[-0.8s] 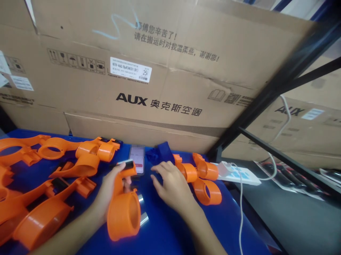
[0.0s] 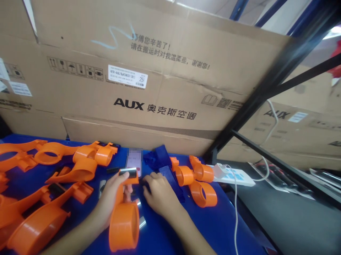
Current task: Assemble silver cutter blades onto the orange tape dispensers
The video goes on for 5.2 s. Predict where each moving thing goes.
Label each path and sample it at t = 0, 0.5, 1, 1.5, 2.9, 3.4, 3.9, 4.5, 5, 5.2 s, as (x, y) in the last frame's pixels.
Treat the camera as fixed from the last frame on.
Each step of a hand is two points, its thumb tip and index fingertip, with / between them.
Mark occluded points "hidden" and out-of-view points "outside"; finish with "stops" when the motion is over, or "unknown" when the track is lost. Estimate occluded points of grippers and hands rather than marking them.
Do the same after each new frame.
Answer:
orange tape dispenser: (124, 215) (124, 218) (123, 217) (129, 215) hidden (127, 230) (130, 219) (128, 222) (125, 211) (124, 210)
black roller: (128, 174) (132, 176) (129, 173) (129, 172) hidden (134, 186) hidden hidden hidden hidden
small blue plastic guard: (146, 184) (144, 173) (142, 173) (146, 172) (134, 173) (144, 192) (142, 183) (137, 182) (126, 172) (124, 170)
right hand: (147, 185)/(144, 182) (145, 177)/(140, 165) (143, 178)/(139, 166) (147, 171)/(149, 173) (143, 181)/(136, 170) (145, 180)/(136, 167) (143, 175)/(147, 163) (140, 179)/(146, 173) (158, 165)/(162, 155) (162, 170)/(169, 155)

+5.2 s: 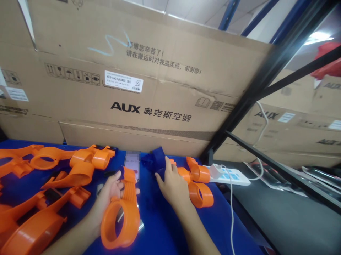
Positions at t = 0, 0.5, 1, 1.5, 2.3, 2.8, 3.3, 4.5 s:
orange tape dispenser: (121, 212) (123, 218) (123, 219) (124, 220) (121, 213) (134, 202) (138, 196) (126, 173)
blue plastic side plate: hidden hidden (163, 174) (165, 173) (140, 183) (144, 168) (141, 175) (131, 184)
left hand: (125, 171)/(132, 172) (128, 174)/(136, 178) (129, 174)/(138, 181) (129, 174)/(138, 176) (120, 172)/(132, 168) (122, 174)/(128, 167) (122, 173)/(121, 169) (121, 174)/(113, 162)
right hand: (160, 171)/(166, 157) (161, 176)/(164, 160) (168, 174)/(164, 166) (167, 164)/(163, 161) (149, 167)/(140, 165) (147, 172)/(144, 160) (141, 180)/(138, 166) (135, 194)/(128, 181)

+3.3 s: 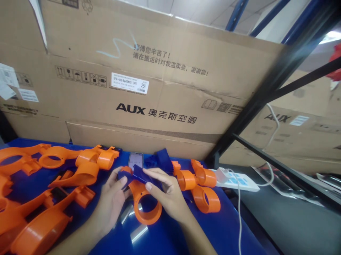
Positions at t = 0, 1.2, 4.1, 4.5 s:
orange tape dispenser: (143, 198) (130, 175) hidden (58, 213)
orange tape dispenser: (43, 226) (43, 226) hidden (131, 212)
blue plastic side plate: (146, 177) (136, 186) hidden hidden
left hand: (127, 175)/(126, 170) (126, 176)/(118, 163) unknown
right hand: (146, 183)/(143, 168) (140, 197)/(134, 183) outside/(76, 230) (140, 187)/(133, 192)

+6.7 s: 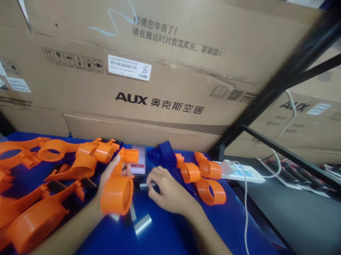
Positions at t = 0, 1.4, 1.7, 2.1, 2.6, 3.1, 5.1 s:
orange tape dispenser: (118, 187) (128, 201) (126, 201) (129, 203) hidden hidden hidden
silver cutter blade: (146, 186) (146, 159) (145, 159) (139, 159) hidden hidden hidden
black roller: hidden hidden hidden hidden (140, 192) (156, 167) hidden
left hand: (122, 155)/(126, 162) (132, 161)/(130, 167) (131, 160)/(129, 167) (133, 163)/(134, 169) unknown
right hand: (151, 185)/(150, 188) (160, 163)/(156, 160) (159, 164)/(154, 159) (154, 169)/(148, 158) (139, 194)/(136, 189) (157, 172)/(155, 169) (157, 176)/(157, 174)

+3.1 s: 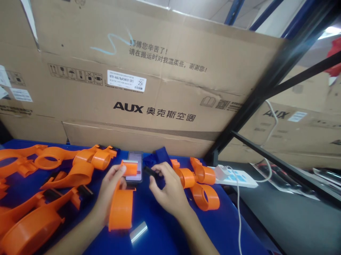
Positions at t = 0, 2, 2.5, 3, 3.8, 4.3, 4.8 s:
orange tape dispenser: hidden hidden (119, 206) (119, 207) (124, 214) hidden hidden
black roller: (151, 172) hidden (130, 168) (130, 169) (135, 174) hidden hidden
small blue plastic guard: hidden hidden hidden (152, 185) (157, 170) (152, 180) (145, 177)
right hand: (153, 177)/(150, 174) (153, 181)/(153, 180) (153, 182)/(153, 183) (150, 182)/(150, 183) (155, 172)/(154, 163) (155, 168)/(151, 175) (147, 173)/(142, 172)

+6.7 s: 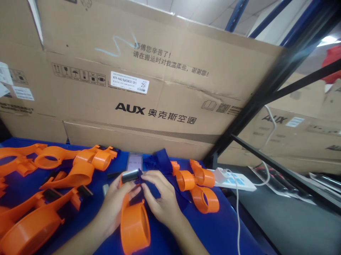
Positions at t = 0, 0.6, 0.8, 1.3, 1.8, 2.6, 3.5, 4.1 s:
orange tape dispenser: (134, 217) (132, 219) (131, 223) (127, 233) (135, 224) (127, 209) (128, 208) (140, 203)
black roller: (131, 176) (129, 176) (130, 177) (137, 189) hidden hidden hidden hidden
small blue plastic guard: (141, 177) (137, 177) (140, 179) (145, 199) (141, 187) (122, 172) stops
blue plastic side plate: hidden hidden hidden hidden hidden (164, 178) (154, 183) (155, 179)
left hand: (137, 179)/(133, 171) (136, 179)/(132, 171) (138, 181)/(135, 168) (145, 204)/(138, 171) (146, 192)/(148, 177) (125, 167)/(134, 172) (124, 166)/(133, 173) (132, 171)/(132, 172)
right hand: (145, 185)/(139, 177) (143, 184)/(140, 185) (146, 180)/(145, 178) (149, 184)/(140, 176) (145, 180)/(152, 179) (161, 176)/(163, 169) (161, 167)/(155, 164) (149, 178)/(150, 167)

